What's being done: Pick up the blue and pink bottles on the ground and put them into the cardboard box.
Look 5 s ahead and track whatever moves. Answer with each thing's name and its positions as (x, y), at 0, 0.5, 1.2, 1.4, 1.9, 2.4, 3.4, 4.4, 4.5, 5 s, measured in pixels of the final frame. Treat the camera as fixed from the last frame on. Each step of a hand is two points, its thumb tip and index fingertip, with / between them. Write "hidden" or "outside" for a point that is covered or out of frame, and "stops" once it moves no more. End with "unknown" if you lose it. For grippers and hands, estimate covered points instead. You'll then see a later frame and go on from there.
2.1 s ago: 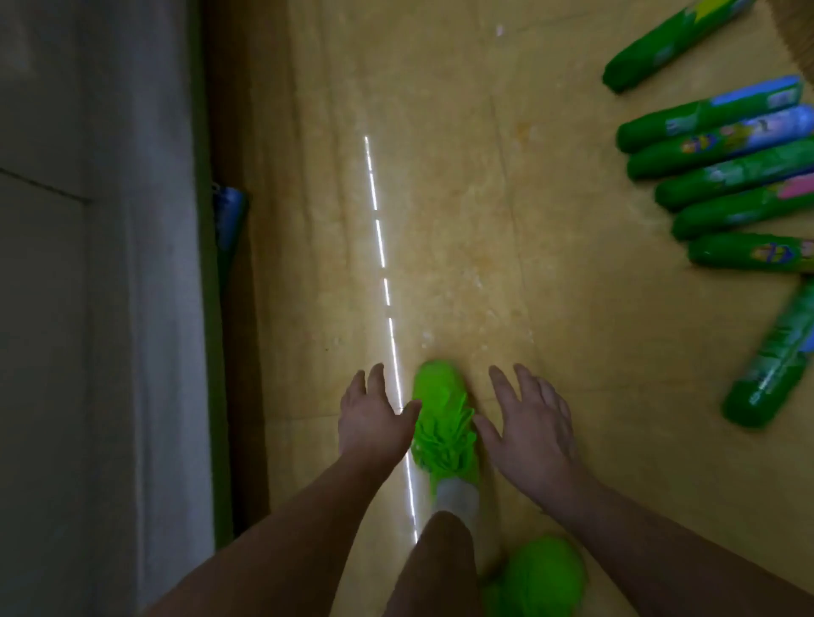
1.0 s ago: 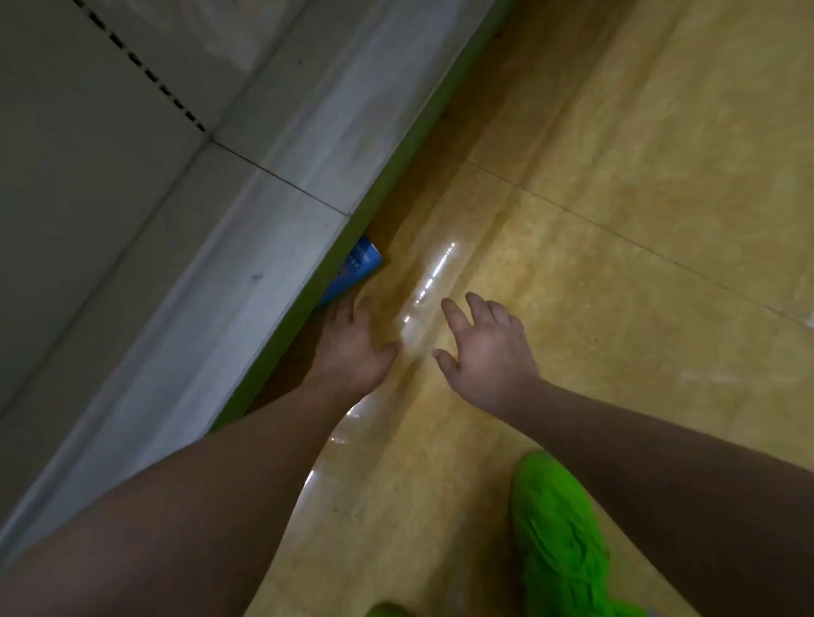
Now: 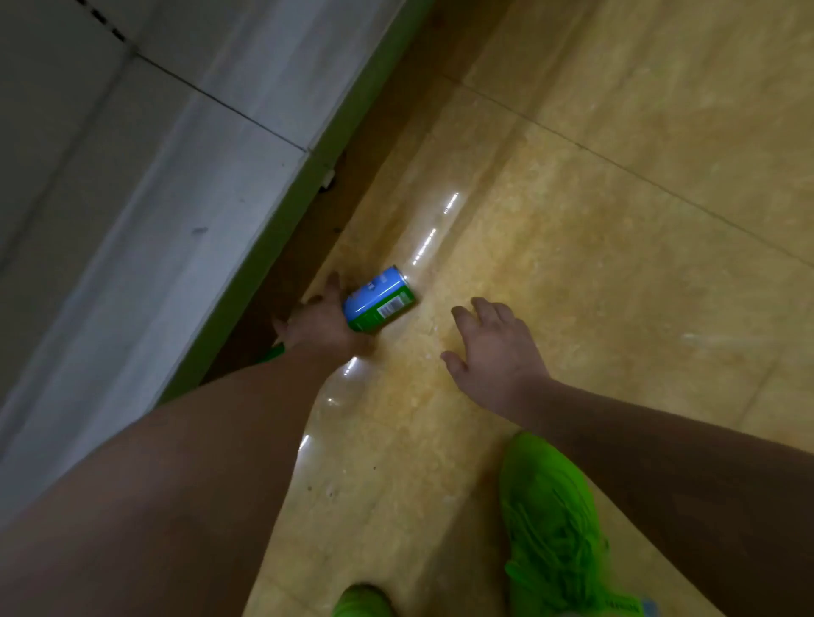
green spray bottle with blue label: (341, 318) (425, 368) outside outside outside outside hidden hidden hidden hidden
left hand: (373, 340)/(337, 275) (453, 401)/(432, 339) outside outside outside outside unknown
right hand: (446, 350)/(459, 309) (503, 417)/(528, 376) outside outside outside outside unknown

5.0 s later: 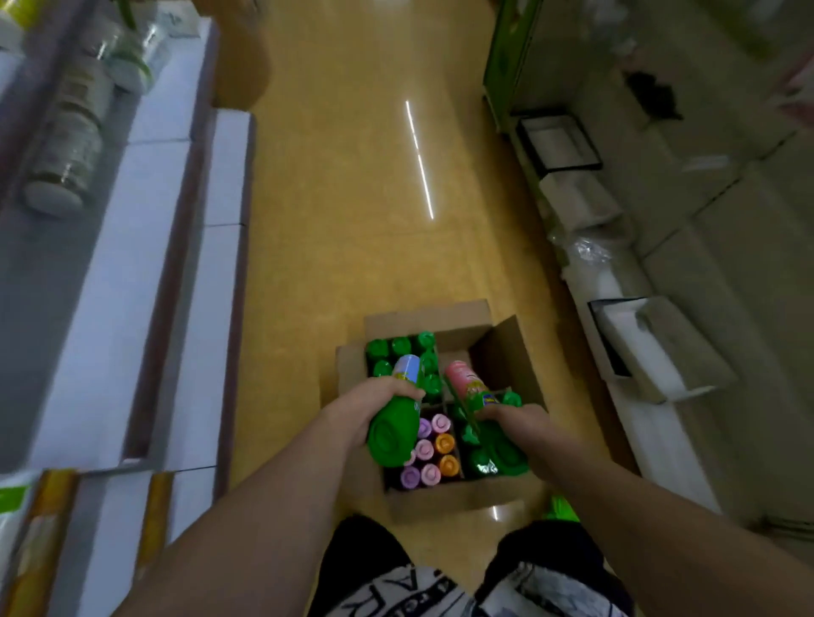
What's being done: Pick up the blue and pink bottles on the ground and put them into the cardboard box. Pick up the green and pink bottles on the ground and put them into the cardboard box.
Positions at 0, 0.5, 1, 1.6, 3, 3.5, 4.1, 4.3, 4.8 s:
green spray bottle with blue label: (398, 411) (481, 354) (480, 370) (488, 376) (500, 383) (500, 383) hidden hidden hidden
green spray bottle with pink label: (485, 415) (519, 342) (504, 367) (508, 374) (521, 379) (521, 379) hidden hidden hidden
left hand: (424, 398)/(417, 408) (505, 337)/(469, 356) (493, 361)/(483, 363) (491, 365)/(491, 372) (474, 261)/(425, 226) (426, 378)/(340, 355) outside outside outside
right hand: (468, 418)/(485, 429) (511, 346)/(528, 347) (501, 366)/(495, 358) (504, 378)/(498, 363) (501, 287)/(503, 240) (475, 378)/(448, 318) outside outside outside

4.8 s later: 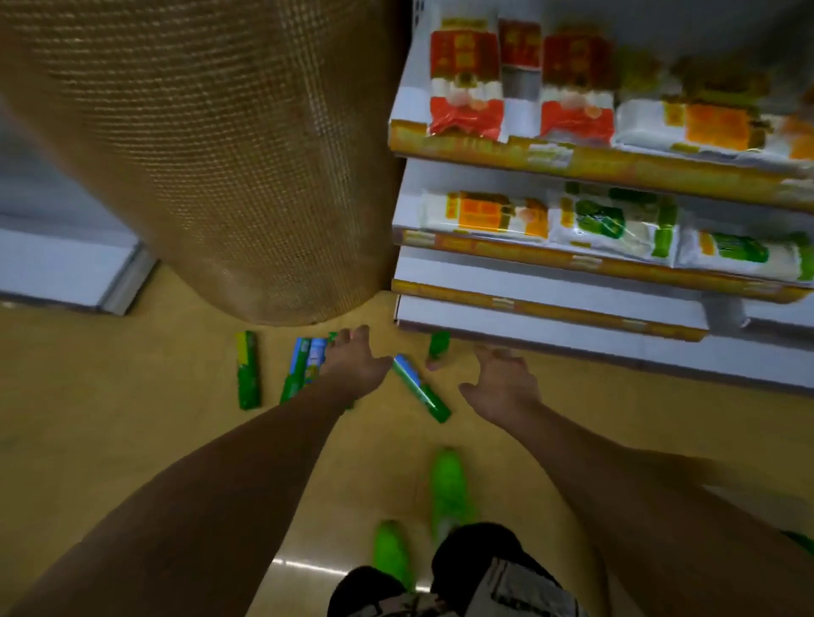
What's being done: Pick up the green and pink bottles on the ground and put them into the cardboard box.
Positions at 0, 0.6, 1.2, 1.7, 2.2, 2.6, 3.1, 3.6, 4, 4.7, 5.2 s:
green spray bottle with pink label: hidden (347, 359) (347, 359) (348, 366) (355, 369) (349, 365) (385, 331) (674, 396) outside outside outside
green spray bottle with blue stripe: (421, 388) (421, 388) (421, 388) (422, 383) (417, 396) (417, 395) (473, 402) (711, 508) outside outside outside
left hand: (392, 358)/(362, 327) (356, 361)/(333, 347) (356, 387)/(343, 375) (353, 386)/(341, 376) (365, 385)/(348, 382) (360, 380)/(341, 377) (396, 354)/(372, 342) (690, 433)/(657, 404) outside outside outside
right hand: (462, 383)/(473, 348) (401, 360)/(407, 339) (399, 387)/(405, 372) (412, 389)/(417, 370) (403, 396)/(410, 374) (396, 387)/(408, 362) (445, 382)/(469, 378) (728, 471)/(751, 488) outside outside outside

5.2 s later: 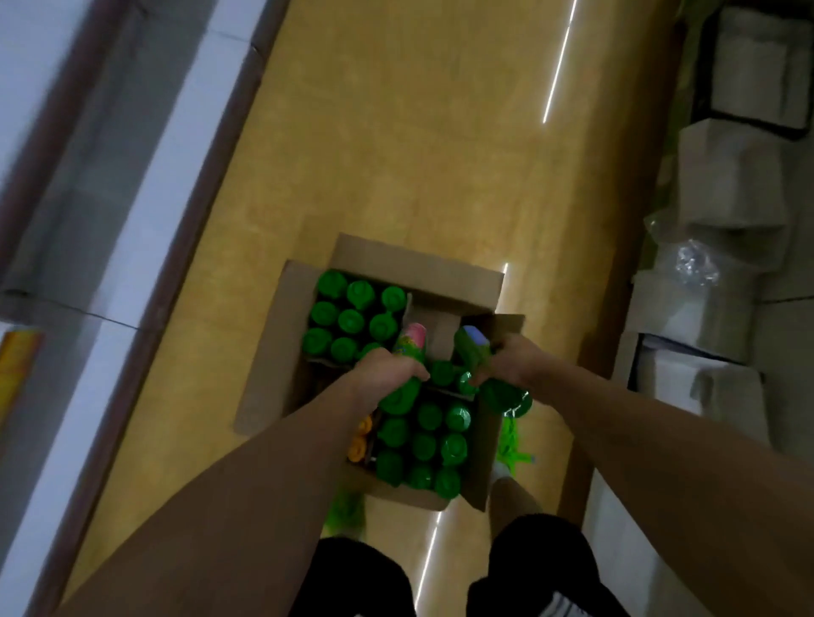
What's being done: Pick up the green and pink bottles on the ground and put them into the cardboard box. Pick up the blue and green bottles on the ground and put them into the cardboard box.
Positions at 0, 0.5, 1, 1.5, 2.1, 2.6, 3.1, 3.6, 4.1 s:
green spray bottle with pink label: (404, 369) (421, 362) (418, 367) (420, 372) (420, 372) hidden hidden hidden hidden
green spray bottle with blue stripe: (491, 371) (474, 346) (469, 359) (456, 388) (398, 510) hidden hidden hidden hidden
left hand: (435, 375)/(402, 372) (432, 373)/(421, 359) (431, 386)/(420, 357) (414, 331)/(400, 314) (54, 194)/(43, 137) unknown
right hand: (464, 386)/(482, 367) (462, 347)/(470, 346) (456, 353)/(461, 352) (444, 341)/(450, 321) (135, 276)/(181, 208) unknown

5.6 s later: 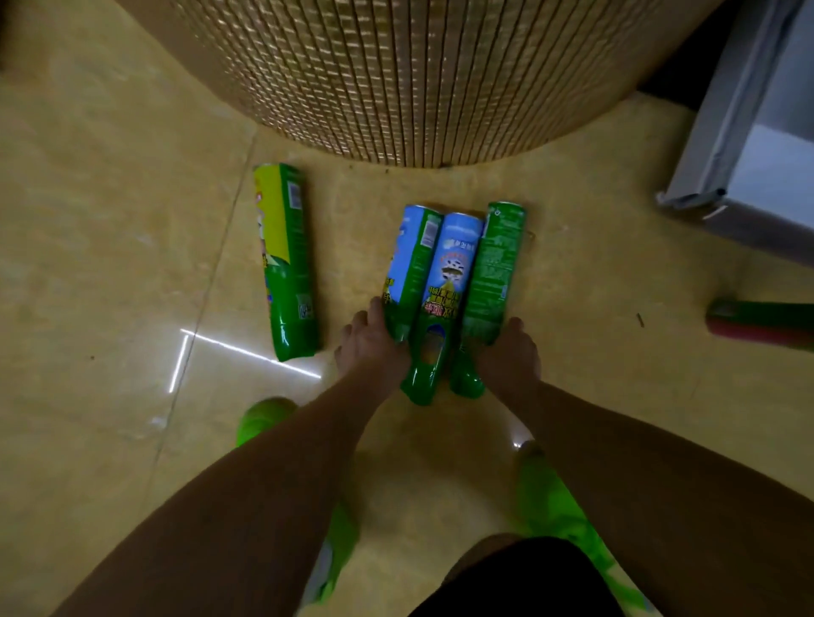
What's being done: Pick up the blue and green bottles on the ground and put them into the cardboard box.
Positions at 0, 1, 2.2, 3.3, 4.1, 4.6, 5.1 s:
green spray bottle with blue label: (404, 286) (393, 359) hidden hidden hidden outside outside
green spray bottle: (488, 296) (619, 397) hidden hidden hidden outside outside
left hand: (406, 337)/(380, 302) (473, 386)/(384, 380) unknown
right hand: (464, 334)/(501, 331) (611, 395)/(616, 424) unknown

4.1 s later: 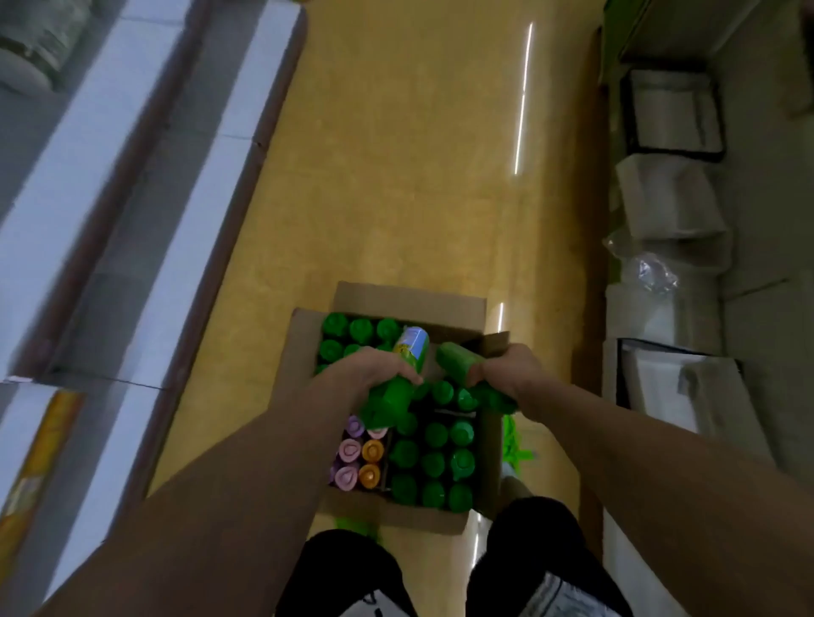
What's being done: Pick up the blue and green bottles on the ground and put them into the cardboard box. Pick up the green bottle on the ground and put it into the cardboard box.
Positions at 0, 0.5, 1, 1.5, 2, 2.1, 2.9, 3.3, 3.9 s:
green spray bottle with blue label: (396, 379) (421, 351) (423, 364) (425, 362) (420, 366) (420, 366) hidden hidden hidden
green spray bottle: (476, 378) (463, 344) (449, 363) (448, 367) hidden hidden hidden hidden hidden
left hand: (425, 386)/(394, 381) (437, 369)/(412, 356) (435, 380)/(425, 362) (431, 374)/(427, 349) (416, 337)/(402, 323) (402, 333)/(385, 316) outside outside unknown
right hand: (461, 381)/(475, 371) (456, 359)/(465, 339) (434, 377)/(442, 364) (436, 378)/(440, 356) (418, 335)/(429, 320) (405, 337)/(419, 312) outside/(32, 546) outside unknown

